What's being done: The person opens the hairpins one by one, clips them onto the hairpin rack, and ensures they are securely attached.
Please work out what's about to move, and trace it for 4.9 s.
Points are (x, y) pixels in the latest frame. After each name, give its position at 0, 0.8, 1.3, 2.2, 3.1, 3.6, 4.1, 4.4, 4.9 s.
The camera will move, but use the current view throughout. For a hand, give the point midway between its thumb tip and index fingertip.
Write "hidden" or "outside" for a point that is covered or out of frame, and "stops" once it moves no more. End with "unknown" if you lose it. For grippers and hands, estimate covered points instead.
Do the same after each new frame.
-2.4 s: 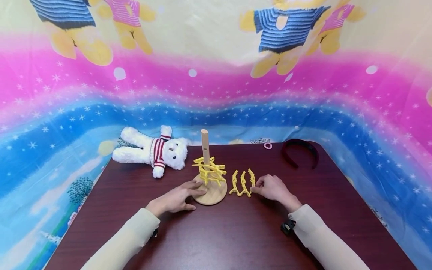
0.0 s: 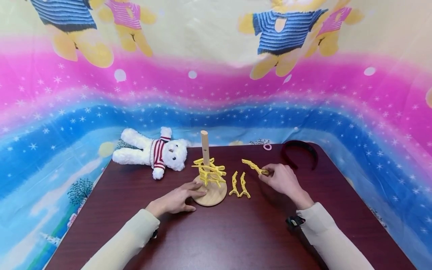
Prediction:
yellow hair clip: (254, 167) (241, 161) (231, 160) (212, 160) stops
right hand: (263, 174) (252, 168) (242, 168) (223, 164) (218, 164) (219, 166) (219, 166) (221, 166) (233, 166)

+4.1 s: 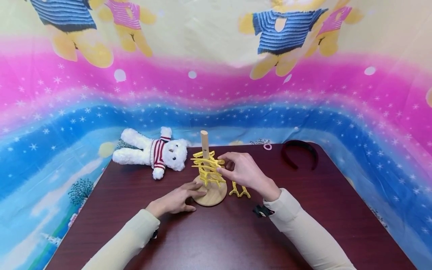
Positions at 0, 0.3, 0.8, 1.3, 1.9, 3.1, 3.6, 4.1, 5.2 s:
yellow hair clip: (244, 190) (244, 190) (244, 190) (244, 190) (244, 190) (244, 182) (245, 181) (247, 180) (245, 164)
right hand: (219, 166) (221, 166) (233, 166) (243, 172) (247, 187) (253, 193) (254, 193) (257, 189) (257, 170)

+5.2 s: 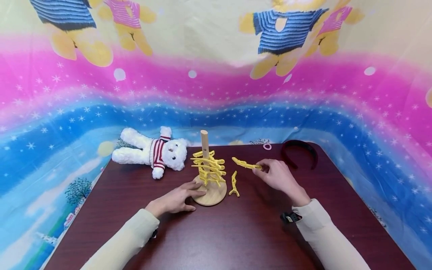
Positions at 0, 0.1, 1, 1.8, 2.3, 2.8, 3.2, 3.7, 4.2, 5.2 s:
yellow hair clip: (246, 164) (244, 163) (237, 155) (222, 155) (211, 154) stops
right hand: (257, 170) (256, 168) (251, 160) (234, 160) (225, 158) (221, 158) (221, 156) (221, 155) (230, 153) (238, 183)

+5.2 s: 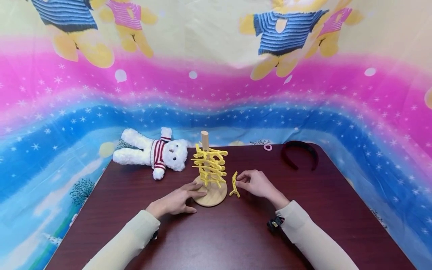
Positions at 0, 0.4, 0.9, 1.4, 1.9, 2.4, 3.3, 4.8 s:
yellow hair clip: (234, 184) (234, 183) (234, 182) (233, 181) (234, 182) (237, 179) (241, 162) (224, 149)
right hand: (238, 183) (238, 192) (241, 191) (240, 193) (244, 193) (247, 186) (251, 166) (238, 154)

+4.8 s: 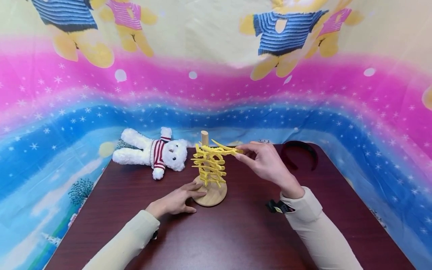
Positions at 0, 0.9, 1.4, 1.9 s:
yellow hair clip: (224, 149) (209, 147) (210, 145) (211, 144)
right hand: (238, 154) (223, 150) (222, 148) (224, 146)

